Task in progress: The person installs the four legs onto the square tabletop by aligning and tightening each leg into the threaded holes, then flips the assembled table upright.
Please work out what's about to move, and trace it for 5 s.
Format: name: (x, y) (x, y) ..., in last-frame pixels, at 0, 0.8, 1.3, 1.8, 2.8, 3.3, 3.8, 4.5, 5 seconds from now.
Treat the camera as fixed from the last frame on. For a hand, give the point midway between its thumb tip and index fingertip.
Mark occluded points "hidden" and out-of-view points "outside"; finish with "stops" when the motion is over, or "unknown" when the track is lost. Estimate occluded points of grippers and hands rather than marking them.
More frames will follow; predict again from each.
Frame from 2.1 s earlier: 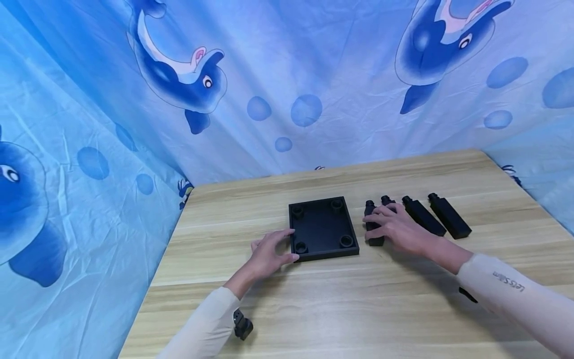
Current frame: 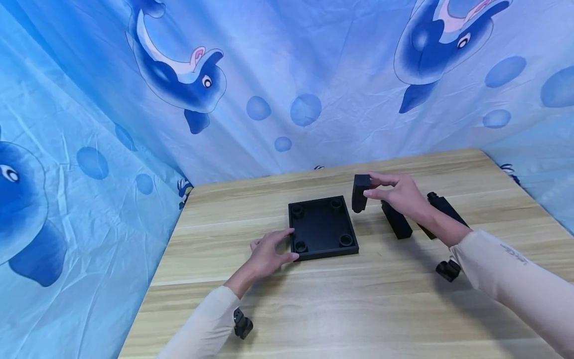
black square table leg: (361, 193) (341, 192) (324, 194) (305, 193) (295, 196) stops
right hand: (362, 182) (341, 181) (323, 183) (304, 182) (290, 185) (285, 185) (281, 184) (281, 186) (275, 188)

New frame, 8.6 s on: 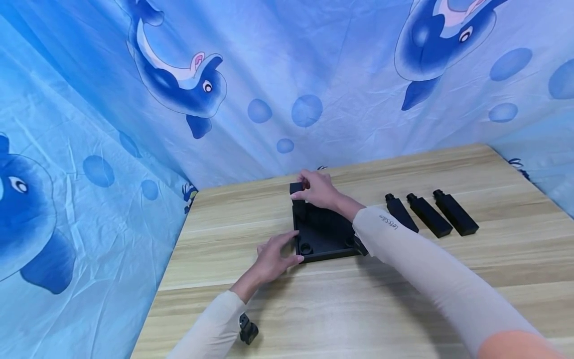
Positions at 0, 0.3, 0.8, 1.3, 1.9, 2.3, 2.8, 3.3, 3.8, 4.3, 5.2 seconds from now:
right hand: (289, 192) (286, 185) (287, 190) (286, 188) (286, 189) (286, 189) (292, 187) (317, 191) (333, 197) (358, 204) (393, 212)

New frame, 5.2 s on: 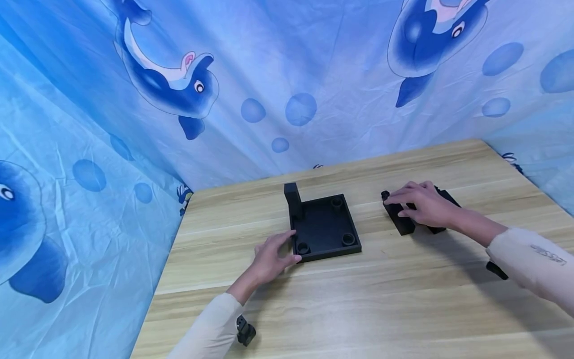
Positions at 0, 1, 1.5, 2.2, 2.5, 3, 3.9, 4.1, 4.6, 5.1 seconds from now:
black square table leg: (397, 213) (402, 215) (402, 217) (395, 208) (390, 202) (382, 197) (356, 193) (352, 193) (343, 190) (339, 192)
right hand: (390, 209) (405, 223) (399, 227) (384, 208) (382, 193) (376, 188) (351, 180) (348, 178) (337, 175) (334, 178)

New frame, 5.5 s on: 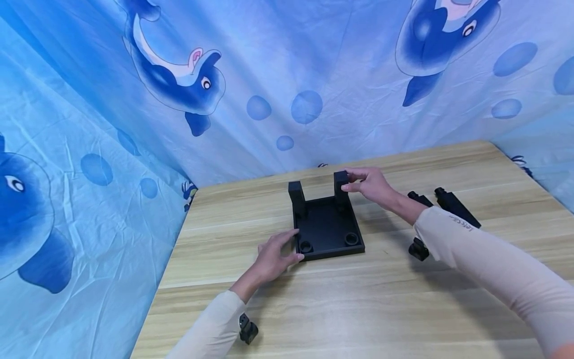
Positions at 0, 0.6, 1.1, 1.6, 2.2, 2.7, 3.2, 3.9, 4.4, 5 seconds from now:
right hand: (338, 177) (330, 181) (331, 183) (329, 177) (326, 178) (331, 174) (330, 177) (335, 171) (331, 175) (330, 175)

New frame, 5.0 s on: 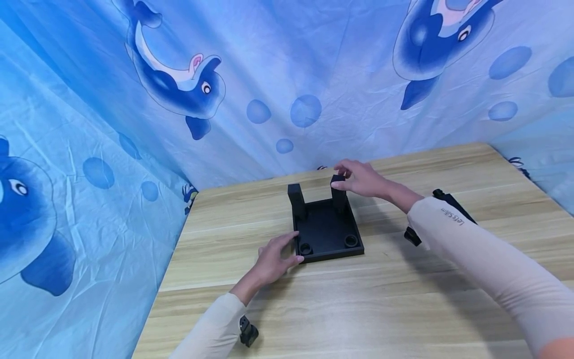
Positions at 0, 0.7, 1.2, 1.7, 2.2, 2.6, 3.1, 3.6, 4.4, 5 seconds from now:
right hand: (329, 178) (329, 181) (329, 181) (333, 179) (333, 182) (333, 180) (332, 182) (333, 182) (362, 187) (387, 198)

